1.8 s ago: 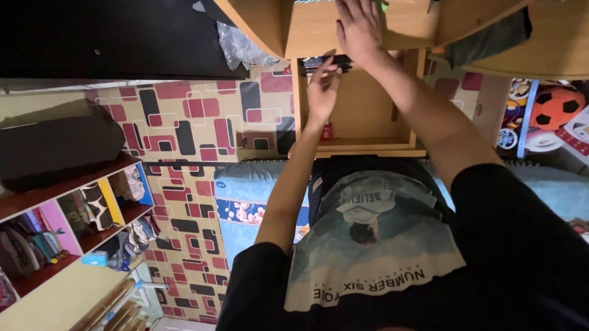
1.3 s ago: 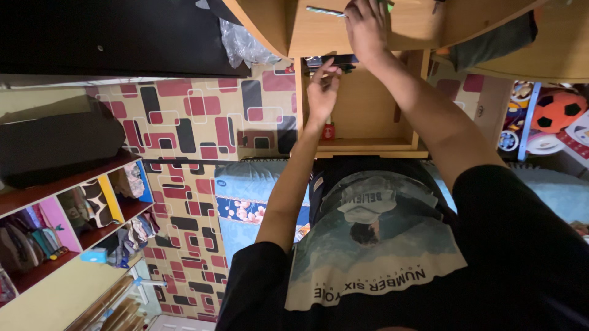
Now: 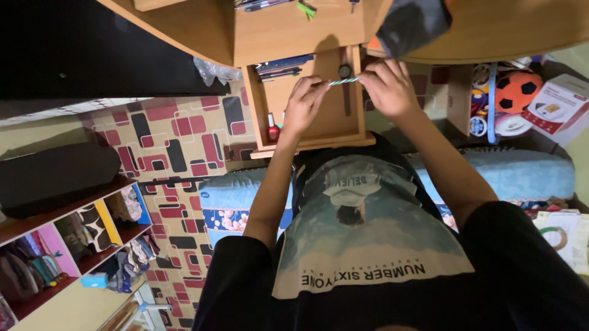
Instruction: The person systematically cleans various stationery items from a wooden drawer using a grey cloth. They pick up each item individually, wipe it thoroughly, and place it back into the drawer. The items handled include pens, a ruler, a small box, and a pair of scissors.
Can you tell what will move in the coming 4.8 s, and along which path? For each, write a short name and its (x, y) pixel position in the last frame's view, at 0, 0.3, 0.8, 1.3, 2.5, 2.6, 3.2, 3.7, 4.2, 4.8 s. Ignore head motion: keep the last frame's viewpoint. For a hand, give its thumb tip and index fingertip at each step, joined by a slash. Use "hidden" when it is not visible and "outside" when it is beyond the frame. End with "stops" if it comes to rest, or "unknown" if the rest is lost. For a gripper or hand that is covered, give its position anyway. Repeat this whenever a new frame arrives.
green and white striped pen: (348, 80) (364, 83) (364, 76) (365, 74) (410, 52) (409, 52) (371, 71) (357, 85) (363, 82) (358, 85)
grey cloth: (412, 25) (412, 25) (412, 25) (398, 32) (388, 64) (388, 65) (387, 97) (392, 100) (389, 79) (380, 81)
left hand: (326, 90)/(328, 83) (342, 92)/(344, 84) (336, 92)/(338, 84) (338, 91)/(338, 82) (382, 88)/(387, 75) (380, 91)/(385, 77) (375, 79)/(374, 54) (364, 86)/(360, 80) (354, 86)/(353, 78) (352, 90)/(353, 82)
right hand: (362, 81)/(361, 76) (379, 83)/(379, 76) (418, 60)/(419, 54) (404, 48)/(401, 53) (409, 79)/(404, 56) (405, 74)/(397, 58) (388, 100)/(384, 72) (381, 104)/(379, 76) (379, 93)/(379, 71) (370, 97)/(362, 73)

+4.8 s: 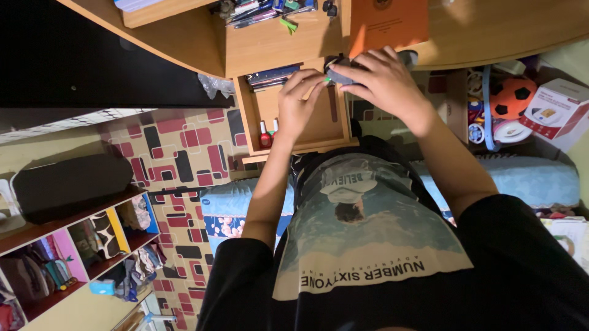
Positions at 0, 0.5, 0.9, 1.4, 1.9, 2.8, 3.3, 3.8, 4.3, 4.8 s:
green and white striped pen: (329, 79) (332, 83) (337, 78) (326, 82) (336, 66) (368, 48) (370, 58) (363, 53) (348, 84) (336, 81)
grey cloth: (348, 74) (351, 81) (356, 70) (348, 74) (378, 63) (339, 67) (363, 48) (348, 62) (362, 49) (350, 57)
left hand: (324, 84)/(324, 75) (327, 88)/(328, 78) (324, 87)/(323, 77) (322, 87)/(323, 78) (315, 88)/(314, 78) (346, 88)/(346, 73) (347, 92)/(348, 81) (340, 88)/(342, 73) (344, 96)/(343, 83) (344, 92)/(340, 83)
right hand: (343, 91)/(333, 67) (344, 90)/(338, 74) (354, 82)/(349, 69) (346, 87)/(341, 73) (400, 43)/(397, 28) (357, 76)/(354, 64) (387, 44)/(380, 43) (361, 78)/(356, 61) (380, 48)/(378, 37) (361, 64)/(360, 53)

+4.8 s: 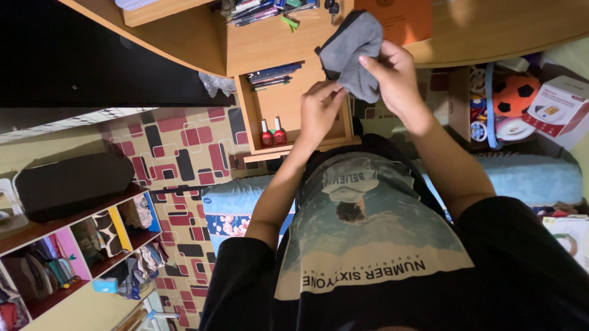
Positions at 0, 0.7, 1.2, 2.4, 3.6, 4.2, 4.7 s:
green and white striped pen: (338, 78) (322, 75) (321, 82) (315, 99) (316, 103) (307, 109) (287, 124)
grey cloth: (352, 53) (357, 86) (364, 96) (388, 30) (390, 30) (376, 35) (376, 35)
left hand: (345, 89)/(342, 80) (333, 79)/(328, 77) (333, 87)/(331, 80) (322, 106)/(320, 99) (321, 117)/(320, 108) (304, 118)/(303, 110) (284, 131)/(288, 121)
right hand: (363, 60)/(362, 50) (358, 91)/(356, 69) (358, 92)/(360, 77) (414, 9)/(406, 7) (415, 27)/(417, 21) (326, 98)/(324, 88) (310, 120)/(305, 116)

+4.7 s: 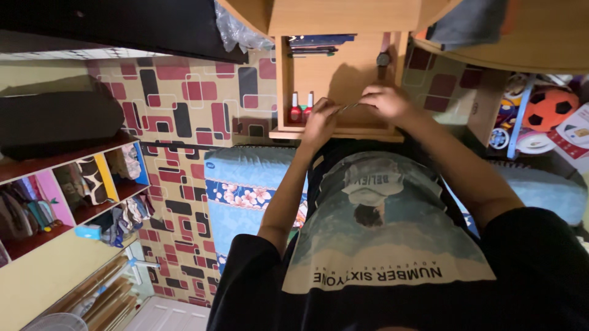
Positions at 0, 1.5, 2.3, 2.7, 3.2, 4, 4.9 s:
green and white striped pen: (342, 109) (318, 46) (306, 54) stops
left hand: (334, 114)/(342, 105) (324, 88)/(314, 58) (312, 87)/(303, 63) (311, 87)/(302, 64) (311, 86)/(302, 65) (315, 79)/(311, 58) (313, 70)/(311, 53)
right hand: (365, 107)/(360, 102) (339, 50)/(339, 48) (333, 63)/(330, 56) (332, 64)/(331, 60) (335, 76)/(333, 70) (336, 57)/(337, 50) unknown

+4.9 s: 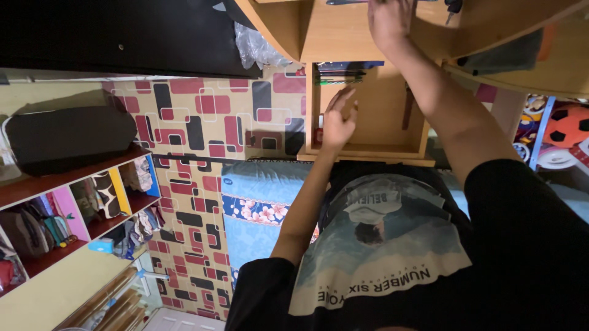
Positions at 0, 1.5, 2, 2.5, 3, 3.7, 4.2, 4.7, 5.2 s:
grey cloth: (502, 53) (502, 53) (502, 53) (478, 37) (487, 66) (462, 126) (433, 122) (425, 118) (432, 123)
pink and grey pen: hidden (409, 111) (414, 112) (423, 112) (436, 107) (438, 105) (419, 109) (427, 112) (433, 114)
left hand: (354, 104)/(352, 89) (383, 117)/(384, 109) (388, 120)/(389, 120) (396, 123)/(397, 123) (405, 125)/(406, 123) (408, 137)/(410, 131) (398, 141)/(397, 139) (404, 141)/(405, 133) (401, 136)/(406, 126)

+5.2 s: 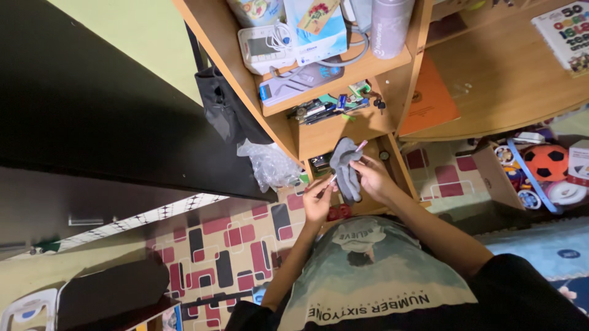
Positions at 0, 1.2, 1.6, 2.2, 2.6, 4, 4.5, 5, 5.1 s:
grey cloth: (346, 167) (343, 183) (355, 175) (354, 168) (364, 162) (380, 177) (412, 174) (426, 135) (427, 128)
pink and grey pen: (348, 163) (355, 157) (352, 161) (351, 167) (351, 172) (355, 173) (376, 184) (375, 187) (377, 190)
left hand: (333, 185)/(333, 177) (334, 180)/(337, 172) (330, 184)/(335, 180) (336, 193)/(336, 183) (336, 196)/(337, 185) (358, 177)/(348, 163) (370, 185)/(368, 184) (364, 191)/(363, 190) (367, 193)/(366, 193)
right hand: (354, 162)/(348, 156) (349, 175)/(342, 170) (361, 168)/(354, 162) (365, 162)/(356, 156) (374, 157)/(364, 155) (374, 185)/(369, 176) (405, 183)/(400, 173) (433, 124)/(425, 124) (439, 111)/(424, 114)

